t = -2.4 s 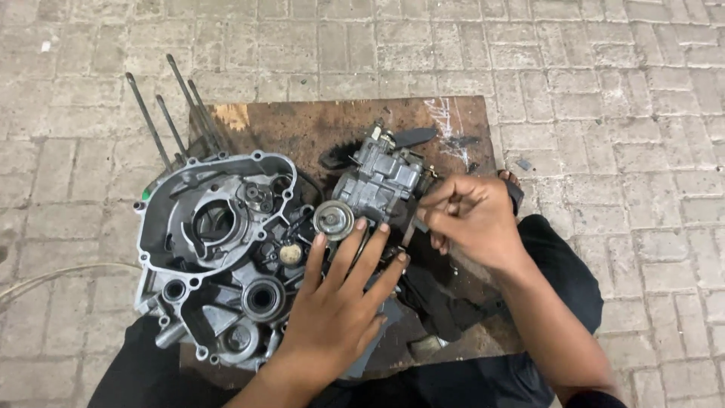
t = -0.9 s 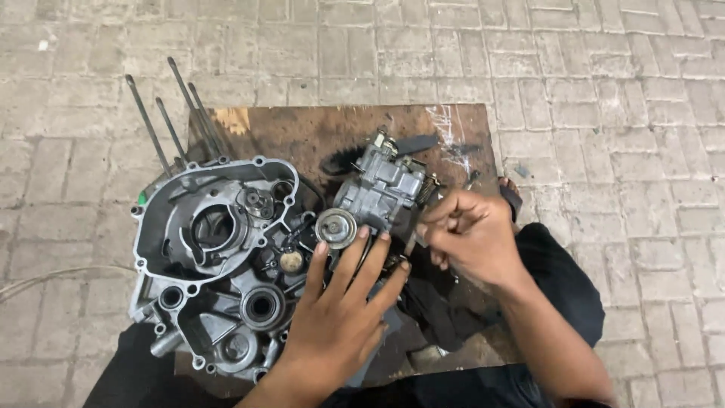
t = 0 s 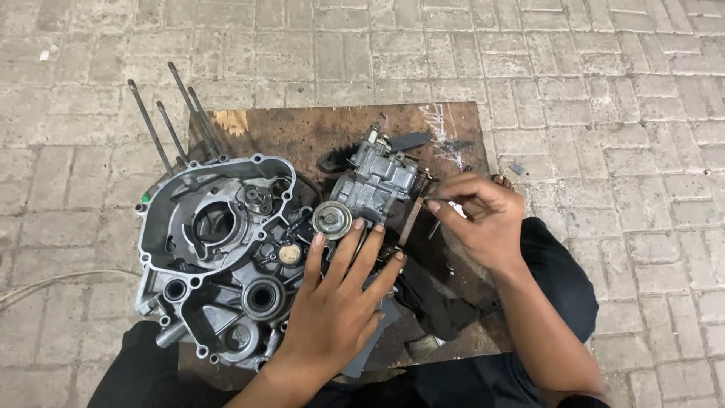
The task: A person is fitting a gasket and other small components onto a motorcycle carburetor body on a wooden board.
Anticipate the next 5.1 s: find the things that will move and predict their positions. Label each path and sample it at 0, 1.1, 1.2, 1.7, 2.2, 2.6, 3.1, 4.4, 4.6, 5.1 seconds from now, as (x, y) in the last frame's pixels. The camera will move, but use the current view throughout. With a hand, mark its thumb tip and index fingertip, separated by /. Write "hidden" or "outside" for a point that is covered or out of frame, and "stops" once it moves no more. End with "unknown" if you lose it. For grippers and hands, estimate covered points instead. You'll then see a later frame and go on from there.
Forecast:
small folded piece of grey sandpaper: (434, 201) (414, 207) (417, 209) (417, 213) (422, 196) (417, 212) (417, 201) (413, 220) (420, 206) (413, 217)
right hand: (430, 203)/(438, 197) (412, 217)/(410, 195) (414, 214)/(409, 202) (410, 221)/(410, 201) (417, 198)/(413, 206) (411, 221)/(412, 205) (419, 193)/(426, 217) (413, 212)/(411, 206) (414, 211)/(412, 206) (411, 213)/(411, 213)

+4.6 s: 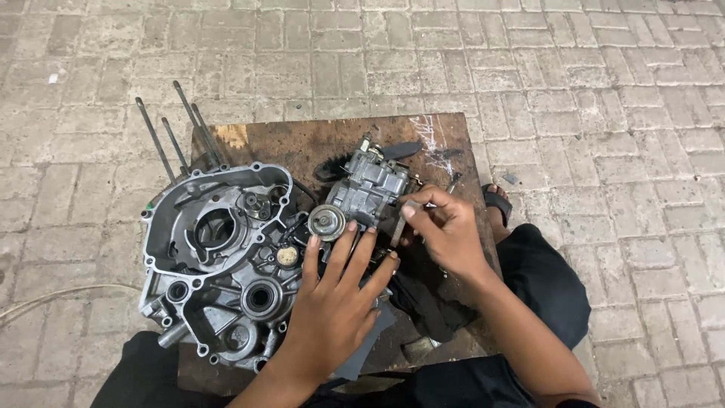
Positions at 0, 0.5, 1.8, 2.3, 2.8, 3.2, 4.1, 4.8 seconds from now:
left hand: (375, 310)/(395, 257) (375, 314)/(396, 258) (317, 400)/(316, 336) unknown
right hand: (404, 213)/(402, 209) (402, 214)/(401, 215) (411, 194)/(407, 205) (397, 216)/(401, 203) (406, 207)/(407, 213) stops

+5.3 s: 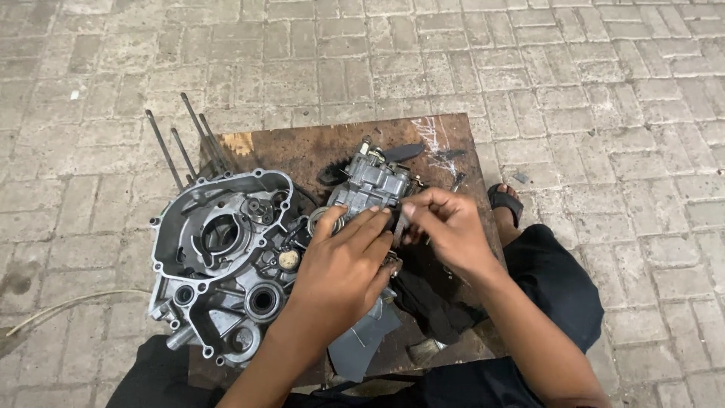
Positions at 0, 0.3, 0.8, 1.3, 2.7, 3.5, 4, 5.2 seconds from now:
small folded piece of grey sandpaper: (404, 215) (404, 217) (423, 198) (426, 211) (437, 206) (426, 209) (415, 214) (404, 237)
right hand: (406, 211)/(405, 217) (404, 211)/(404, 217) (428, 198)/(419, 203) (427, 215)/(435, 218) (438, 213)/(441, 196) (421, 214)/(422, 207) (416, 217)/(418, 216) (407, 231)/(416, 233)

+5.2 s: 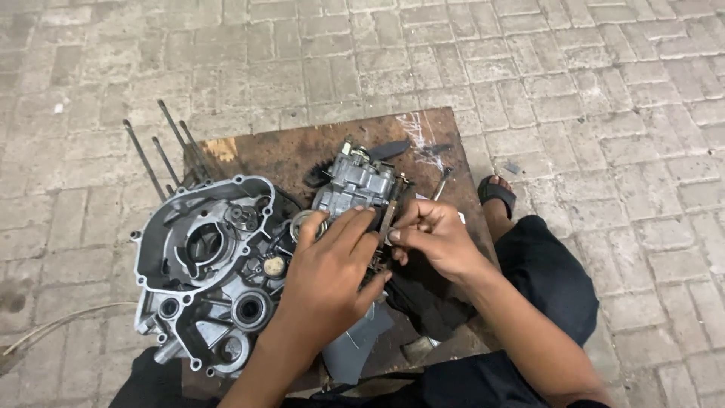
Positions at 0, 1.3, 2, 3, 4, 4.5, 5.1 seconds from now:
small folded piece of grey sandpaper: (391, 236) (392, 234) (399, 215) (401, 209) (400, 214) (397, 210) (399, 218)
right hand: (393, 229)/(403, 231) (394, 229)/(404, 230) (395, 221)/(405, 225) (400, 214)/(404, 218) (396, 217)/(406, 221) (394, 211)/(403, 215) (394, 220)/(405, 224)

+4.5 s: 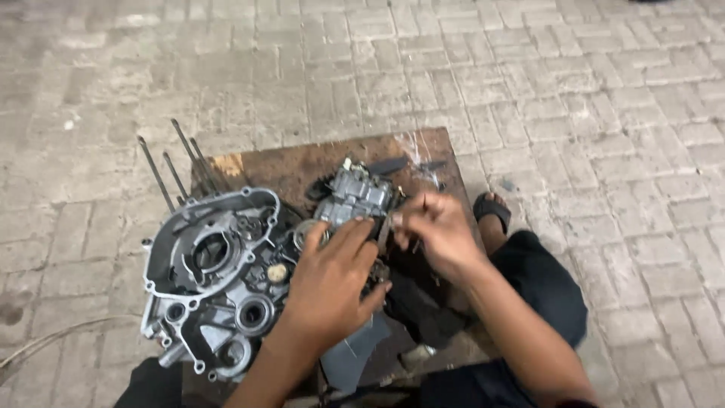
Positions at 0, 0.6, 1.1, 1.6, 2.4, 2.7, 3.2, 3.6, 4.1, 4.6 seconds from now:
small folded piece of grey sandpaper: (394, 220) (396, 227) (394, 229) (394, 226) (397, 228) (405, 214) (408, 209) (410, 223) (400, 222) (401, 218)
right hand: (391, 221)/(400, 225) (392, 230)/(402, 234) (391, 231)/(399, 233) (393, 227)/(401, 231) (398, 225)/(405, 231) (409, 217)/(414, 217) (415, 208)/(416, 198) (405, 233)/(407, 216) (402, 225)/(403, 214) (399, 220)/(401, 211)

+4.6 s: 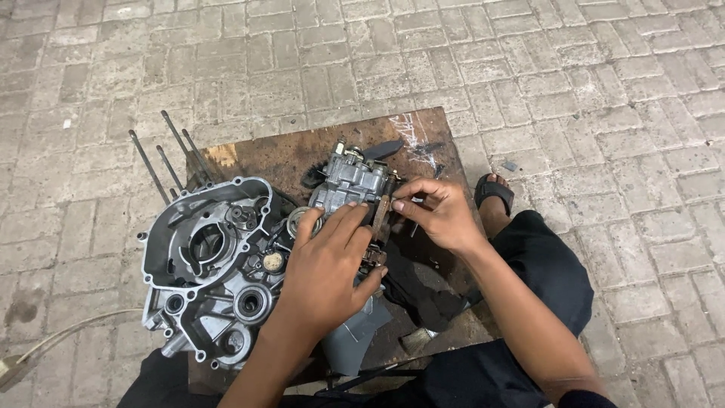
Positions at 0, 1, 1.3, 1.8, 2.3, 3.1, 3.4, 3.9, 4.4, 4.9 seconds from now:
right hand: (393, 204)/(394, 194) (399, 194)/(402, 185) (393, 206)/(394, 200) (393, 208)/(393, 210) (394, 207)/(395, 214) (396, 206)/(400, 215) (392, 211)/(398, 222) (396, 206)/(398, 212) stops

